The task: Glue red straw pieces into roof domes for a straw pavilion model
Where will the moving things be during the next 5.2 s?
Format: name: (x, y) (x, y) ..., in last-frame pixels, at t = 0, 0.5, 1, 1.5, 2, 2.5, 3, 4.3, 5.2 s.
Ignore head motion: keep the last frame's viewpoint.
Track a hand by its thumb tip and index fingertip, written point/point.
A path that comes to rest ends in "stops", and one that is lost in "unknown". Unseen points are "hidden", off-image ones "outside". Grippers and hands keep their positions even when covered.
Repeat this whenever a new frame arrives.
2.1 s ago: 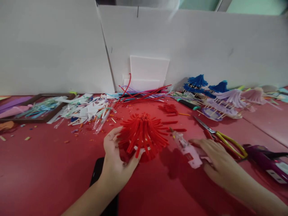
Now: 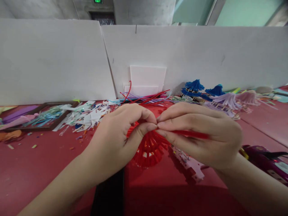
red straw pavilion model: (148, 148) (148, 148) (148, 148) (148, 148) (151, 141) (151, 141) (152, 141) (147, 142) (151, 145)
red straw piece: hidden hidden hidden (158, 136) (154, 136) (153, 139) (155, 139) (150, 139) hidden
left hand: (149, 121)/(151, 129) (149, 126)/(148, 134) (149, 123)/(144, 124) (143, 123)/(138, 100) (145, 129)/(138, 99) (152, 129)/(137, 97) (155, 132)/(141, 93) (142, 134)/(142, 102) (156, 141)/(154, 121)
right hand: (160, 129)/(158, 136) (178, 140)/(169, 148) (180, 140)/(182, 151) (170, 151)/(174, 156) (184, 168)/(173, 163) (172, 154)/(170, 157) (167, 147)/(166, 152) (168, 147)/(157, 139) (174, 136)/(166, 131)

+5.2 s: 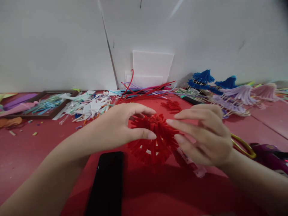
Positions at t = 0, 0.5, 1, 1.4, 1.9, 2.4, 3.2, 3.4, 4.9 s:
pink hot glue gun: (193, 164) (192, 158) (262, 124) (225, 137) (228, 150) (227, 148) (223, 149) (221, 149) (198, 153)
left hand: (158, 134)/(156, 113) (165, 129)/(162, 107) (154, 132)/(159, 112) (151, 124)/(155, 108) (146, 111)/(148, 97) (147, 113)/(149, 98) (149, 116)/(150, 100) (150, 115)/(151, 100) (136, 91)/(139, 90)
right hand: (178, 130)/(170, 124) (212, 153)/(194, 148) (240, 135)/(236, 128) (219, 142)/(204, 130) (230, 159)/(211, 140) (227, 156)/(213, 142) (214, 149)/(204, 139) (209, 147)/(205, 139) (211, 143)/(194, 137)

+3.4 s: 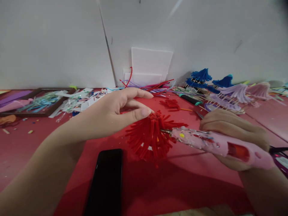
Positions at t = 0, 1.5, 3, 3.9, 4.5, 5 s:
pink hot glue gun: (217, 144) (194, 150) (201, 155) stops
red straw piece: (180, 125) (180, 125) (204, 118) (188, 166) (175, 128) (168, 133)
left hand: (149, 112)/(150, 98) (135, 88)/(138, 87) (160, 120)/(165, 126) (164, 148)/(164, 165) (141, 105)/(144, 86) (163, 121)/(163, 109)
right hand: (206, 143)/(202, 135) (207, 140)/(191, 134) (179, 122)/(185, 121) (214, 166)/(207, 178) (193, 142)/(190, 146) (180, 143)/(179, 148)

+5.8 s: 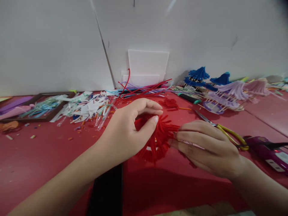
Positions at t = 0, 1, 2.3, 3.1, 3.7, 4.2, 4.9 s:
red straw pavilion model: (155, 139) (156, 140) (148, 134) (152, 126) (135, 120) (141, 131) (151, 137)
left hand: (156, 118)/(161, 112) (158, 118)/(161, 111) (133, 150)/(133, 142) (138, 142)/(137, 131) (127, 136)/(130, 130) (132, 138)/(133, 135) (141, 147)/(144, 142)
right hand: (175, 143)/(178, 150) (174, 141)/(175, 148) (166, 144)/(167, 141) (170, 134)/(171, 136) (174, 138)/(171, 134) (176, 141)/(176, 137) (192, 110)/(194, 115)

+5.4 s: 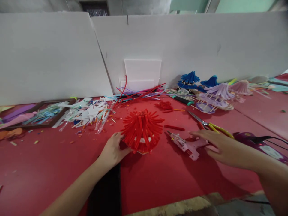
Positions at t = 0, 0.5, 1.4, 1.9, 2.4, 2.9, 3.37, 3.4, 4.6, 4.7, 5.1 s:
red straw pavilion model: (142, 131) (143, 131) (141, 131) (141, 130) (140, 131) (141, 131) (141, 131) (141, 131) (142, 135) (144, 137) (144, 137)
pink hot glue gun: (186, 146) (216, 134) (189, 137) (191, 138) (186, 134) (184, 131) (186, 127) (186, 127) (184, 150) stops
red straw piece: (175, 127) (175, 127) (175, 127) (175, 127) hidden hidden hidden hidden (172, 126) (172, 125) (174, 116)
left hand: (135, 146)/(133, 139) (136, 146)/(135, 139) (132, 145)/(134, 141) (132, 145)/(134, 141) (132, 145)/(134, 140) (132, 145)/(134, 141) (131, 145)/(133, 140) (131, 145)/(133, 140) (130, 154)/(119, 127) (126, 160)/(112, 126) (148, 117)/(148, 109)
right hand: (204, 143)/(190, 134) (206, 137)/(200, 130) (190, 141)/(189, 141) (190, 141)/(183, 134) (186, 138)/(183, 135) (185, 136)/(186, 134) (186, 131)/(185, 129) (185, 130)/(184, 128) (175, 126)/(172, 128) (175, 124)/(172, 126) (162, 116)/(163, 118)

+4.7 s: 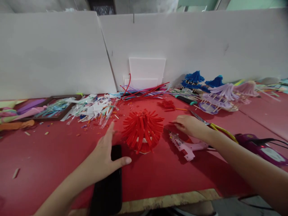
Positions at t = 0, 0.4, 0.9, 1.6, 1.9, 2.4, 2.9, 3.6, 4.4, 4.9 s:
red straw pavilion model: (143, 130) (143, 130) (143, 130) (143, 130) (143, 130) (143, 130) (147, 133) stops
red straw piece: (174, 124) (174, 113) (175, 105) (161, 119) (169, 125) (159, 120) (156, 129) stops
left hand: (128, 153)/(115, 122) (149, 112)/(149, 105) (153, 99)/(154, 106) (148, 104)/(144, 111) (149, 110)/(142, 117) (135, 95)/(139, 89) (149, 110)/(145, 101) (152, 117)/(149, 104) (153, 120)/(149, 106) (150, 117)/(154, 114)
right hand: (176, 122)/(173, 124) (163, 112)/(163, 115) (157, 104)/(159, 107) (172, 122)/(172, 126) (183, 133)/(188, 130) (173, 131)/(170, 130) (171, 136)/(166, 136) (170, 130)/(165, 135) (167, 135)/(163, 138) (167, 136)/(164, 139)

